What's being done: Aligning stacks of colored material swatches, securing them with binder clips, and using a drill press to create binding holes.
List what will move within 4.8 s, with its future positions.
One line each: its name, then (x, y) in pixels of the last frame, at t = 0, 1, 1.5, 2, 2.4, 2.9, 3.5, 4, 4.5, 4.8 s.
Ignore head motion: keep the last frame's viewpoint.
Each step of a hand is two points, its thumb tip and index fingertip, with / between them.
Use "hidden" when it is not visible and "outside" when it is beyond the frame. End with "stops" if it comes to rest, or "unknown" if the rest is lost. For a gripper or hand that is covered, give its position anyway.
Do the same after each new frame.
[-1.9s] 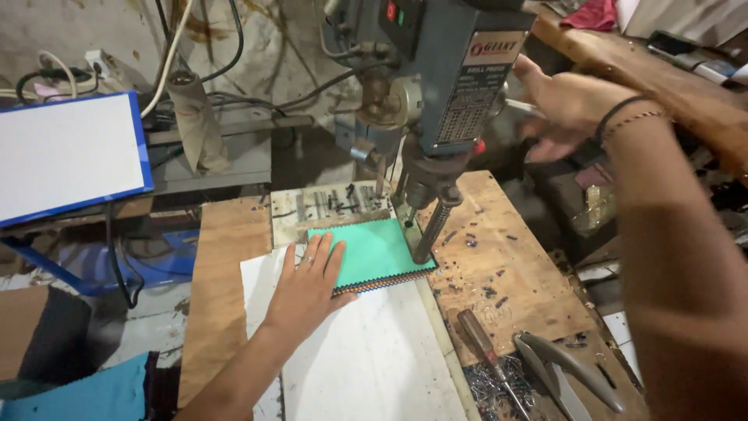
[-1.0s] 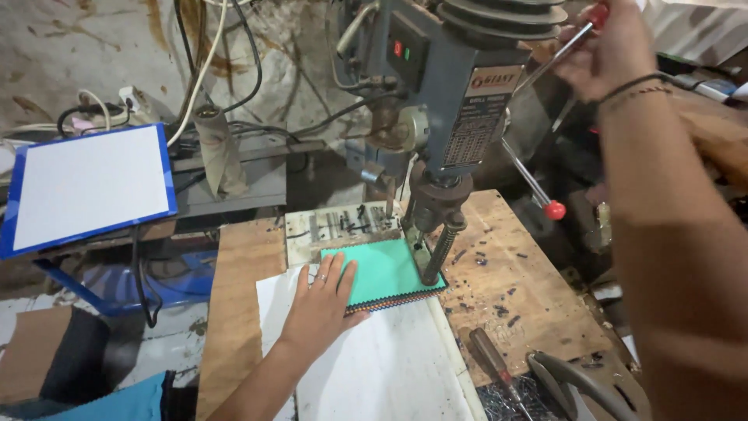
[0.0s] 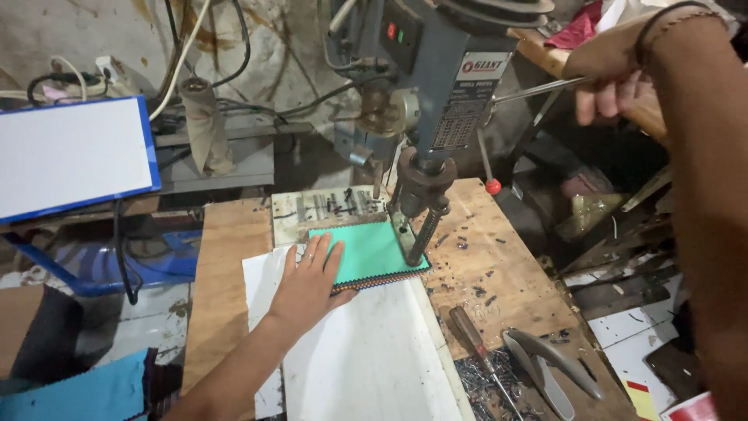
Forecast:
drill press feed handle with red knobs: (540, 89) (522, 105) (522, 110) (524, 114) (524, 116) (524, 120) (523, 124) (522, 126) (523, 131) (522, 133)
right hand: (573, 87)/(578, 127) (532, 89)/(563, 127) (550, 91)/(563, 123) (560, 96)/(565, 124) (567, 101)/(590, 136) (566, 102)/(590, 143) (566, 107)/(576, 153) (562, 110)/(575, 157) (561, 115)/(551, 158) (560, 115)/(550, 163)

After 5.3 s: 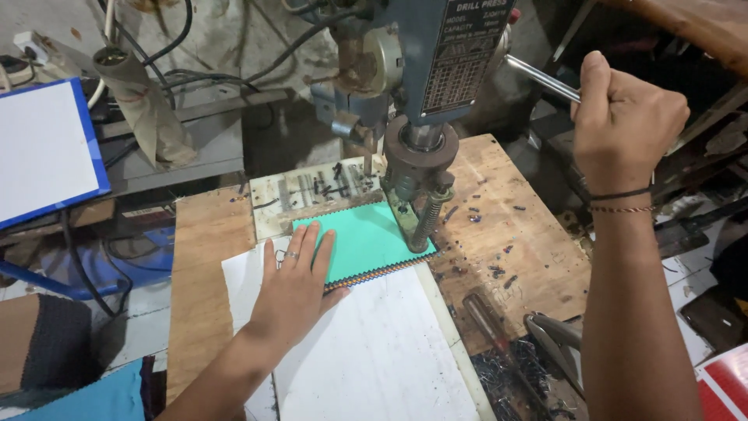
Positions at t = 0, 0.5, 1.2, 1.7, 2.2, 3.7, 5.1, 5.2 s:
drill press feed handle with red knobs: (543, 78) (541, 83) (540, 85) (540, 86) (540, 86) (532, 97) (524, 97) (523, 98)
right hand: (600, 52)/(575, 117) (597, 59)/(576, 131) (595, 64)/(570, 129) (593, 67)/(564, 128) (594, 67)/(565, 131) (524, 102)/(562, 155) (522, 106)/(546, 151) (523, 106)/(544, 150)

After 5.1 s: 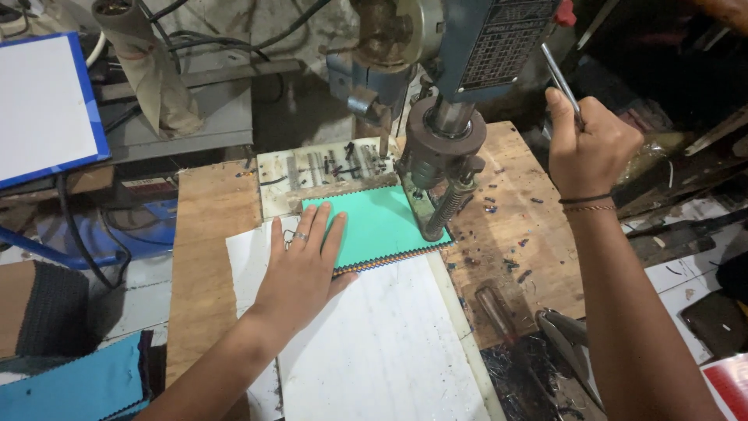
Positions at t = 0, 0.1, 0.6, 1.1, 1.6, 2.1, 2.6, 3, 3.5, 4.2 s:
drill press feed handle with red knobs: (559, 81) (558, 81) (555, 83) (552, 85) (549, 86) (545, 86) (541, 88) stops
right hand: (556, 90)/(577, 141) (557, 91)/(575, 140) (553, 92)/(566, 140) (547, 91)/(562, 138) (554, 89)/(556, 138) (546, 93)/(540, 132) (538, 97)/(531, 134) (538, 98)/(530, 133) stops

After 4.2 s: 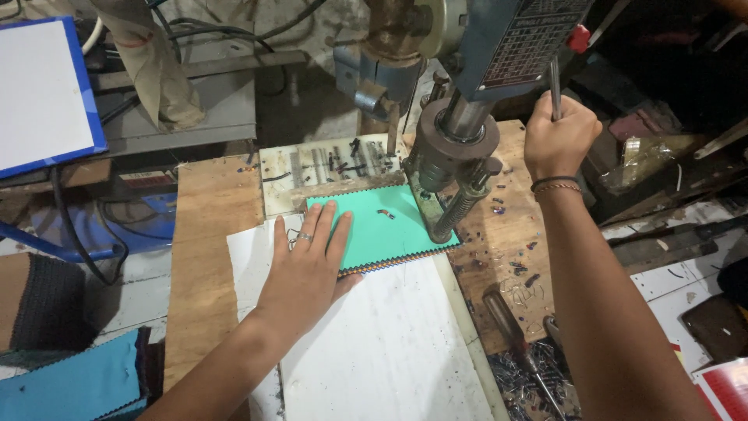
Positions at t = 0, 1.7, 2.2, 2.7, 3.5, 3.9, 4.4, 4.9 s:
swatch stack with green and blue faces: (380, 229) (380, 229) (380, 226) (377, 227) (383, 329) (392, 416) outside outside
drill press feed handle with red knobs: (555, 89) (547, 92) (648, 32) (565, 25) outside stops
screwdriver with brown handle: (521, 346) (521, 346) (521, 346) (521, 346) (506, 331) (619, 360) outside outside
black binder clip: (293, 236) (295, 237) (296, 232) hidden hidden outside outside outside
left hand: (359, 279)/(347, 222) (362, 275)/(349, 216) (362, 272)/(346, 212) (341, 267)/(345, 212) (381, 397)/(364, 357) (412, 333)/(366, 344) (432, 379)/(403, 349) (435, 374)/(408, 338)
right hand: (552, 96)/(540, 128) (538, 104)/(541, 118) (700, 22)/(673, 13) outside (494, 337)/(503, 294) (593, 383)/(599, 320) outside outside

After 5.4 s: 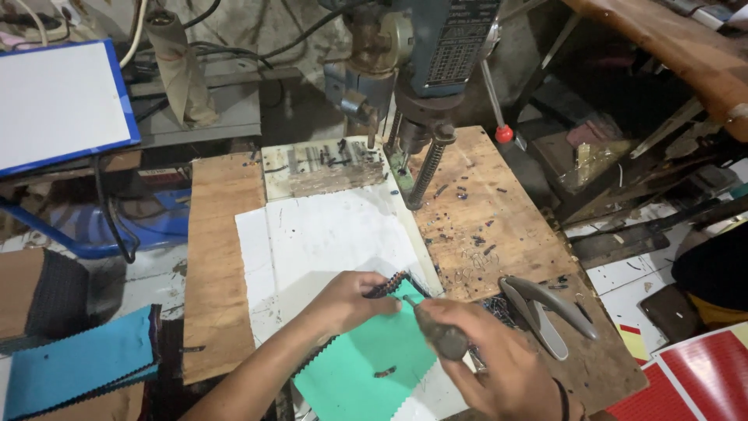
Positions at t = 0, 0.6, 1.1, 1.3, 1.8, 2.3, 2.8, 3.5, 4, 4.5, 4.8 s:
swatch stack with green and blue faces: (374, 354) (375, 354) (377, 353) (375, 354) (379, 354) (386, 315) (367, 298) (354, 277) stops
screwdriver with brown handle: (432, 325) (437, 313) (523, 307) (477, 295) (500, 328) (500, 328) (500, 328) (500, 328) (500, 328) (500, 328) hidden
black binder clip: (302, 409) hidden hidden hidden (308, 414) hidden hidden (381, 344) (377, 346) (446, 338) (439, 315)
left hand: (402, 305)/(383, 282) (405, 298)/(396, 285) (402, 301)/(400, 293) (403, 304)/(387, 276) (407, 309)/(378, 252) (362, 340)/(353, 286) (343, 368)/(351, 327) (316, 319)/(324, 307) (371, 291)/(371, 250) (372, 288)/(366, 247) (336, 290)/(315, 281)
right hand: (440, 350)/(432, 317) (436, 337)/(443, 298) (498, 322)/(521, 264) (470, 302)/(473, 264) (398, 299)/(396, 273) (443, 284)/(433, 245) (456, 283)/(432, 270) (407, 237)/(408, 223) (383, 333)/(374, 364) (464, 339)/(455, 372) (435, 288)/(438, 283)

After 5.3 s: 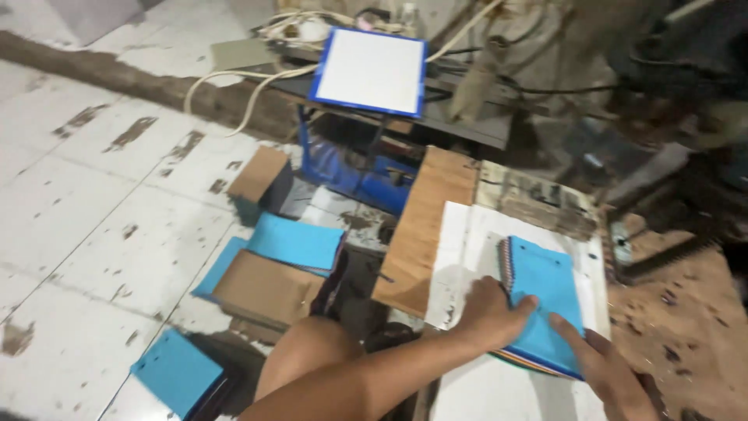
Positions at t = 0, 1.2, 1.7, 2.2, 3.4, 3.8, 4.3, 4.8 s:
swatch stack with green and blue faces: (541, 306) (444, 209) (438, 204) stops
swatch stack with tan top: (267, 290) (267, 290) (267, 290) (267, 290) (273, 296) (270, 296) (259, 278) (379, 291)
left hand: (534, 295)/(495, 289) (436, 199)/(420, 200) (423, 195)/(419, 208) (276, 222)/(265, 215) (248, 271)/(237, 256) (249, 270)/(239, 260) (243, 273)/(249, 228) (355, 322)/(360, 291)
right hand: (550, 325)/(566, 323) (445, 218)/(466, 223) (436, 211)/(466, 192) (323, 255)/(331, 245) (297, 299)/(306, 294) (291, 300)/(304, 297) (272, 279)/(284, 270) (392, 266)/(386, 246)

